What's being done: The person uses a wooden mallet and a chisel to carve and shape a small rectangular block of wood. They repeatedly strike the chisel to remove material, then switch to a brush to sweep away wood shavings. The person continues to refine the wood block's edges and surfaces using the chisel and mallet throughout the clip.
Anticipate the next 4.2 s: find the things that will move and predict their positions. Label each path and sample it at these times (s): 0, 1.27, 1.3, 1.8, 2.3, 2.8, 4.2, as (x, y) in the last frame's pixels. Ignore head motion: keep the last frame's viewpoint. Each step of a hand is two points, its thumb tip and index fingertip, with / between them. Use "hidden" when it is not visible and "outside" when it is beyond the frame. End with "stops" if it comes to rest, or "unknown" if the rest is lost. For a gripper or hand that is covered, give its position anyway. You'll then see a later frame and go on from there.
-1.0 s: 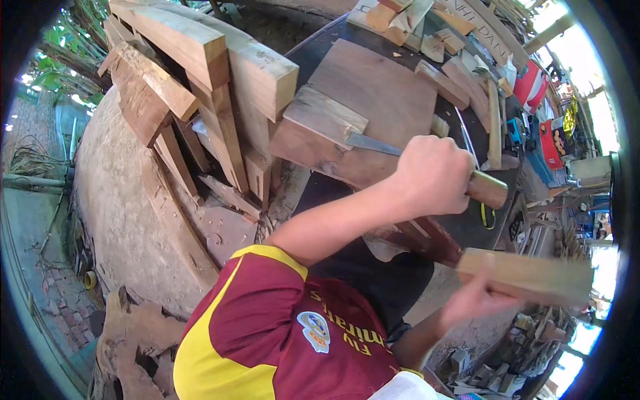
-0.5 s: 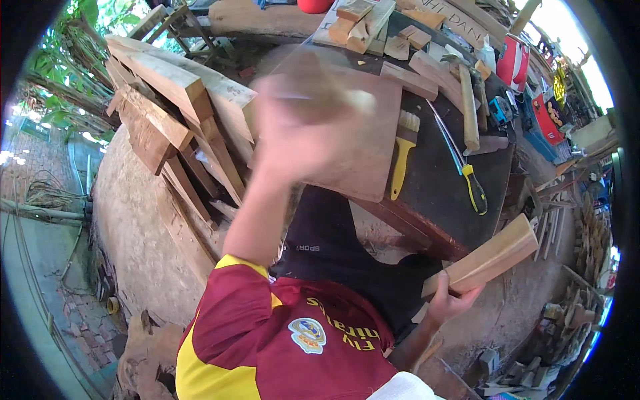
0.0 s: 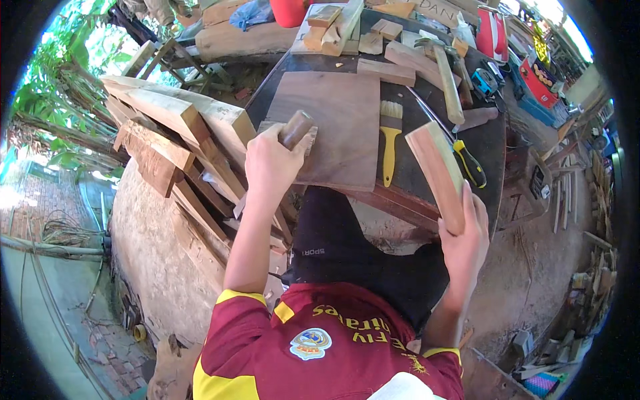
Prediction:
chisel with wooden handle: (280, 152) (227, 196) (226, 194) (280, 170) (300, 155) (289, 152) (242, 112)
long wooden block mallet: (440, 175) (441, 177) (441, 177) (441, 177) (441, 177) (441, 177) (431, 164)
small flat rectangular wood block: (266, 128) (266, 128) (266, 128) (274, 122) (282, 121) (285, 127) (295, 134)
left hand: (302, 138)/(286, 140) (247, 190)/(244, 188) (245, 191)/(242, 191) (292, 169)/(288, 153) (302, 159)/(304, 143) (293, 159)/(291, 145) (222, 83)/(231, 104)
right hand: (449, 223)/(471, 183) (310, 171)/(330, 125) (308, 168)/(329, 119) (308, 173)/(330, 122) (309, 176)/(331, 117) (304, 170)/(329, 114) (439, 212)/(459, 181)

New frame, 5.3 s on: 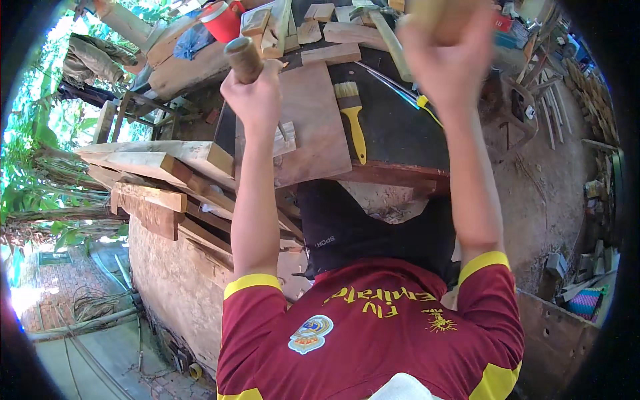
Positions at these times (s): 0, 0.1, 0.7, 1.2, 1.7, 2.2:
chisel with wooden handle: (250, 75) (258, 72) (335, 97) (343, 125) (342, 139) (330, 126)
long wooden block mallet: (442, 18) (302, 30) (491, 119) (461, 213) (475, 176) (467, 149)
left hand: (273, 60)/(268, 72) (280, 58)/(277, 68) (360, 90)/(351, 82) (373, 130)/(370, 121) (371, 142)/(369, 131) (361, 117)/(357, 97)
right hand: (415, 21)/outside (385, 41)/outside (457, 161)/(491, 136) (430, 239)/(461, 225) (469, 216)/(458, 170) (465, 200)/(454, 142)

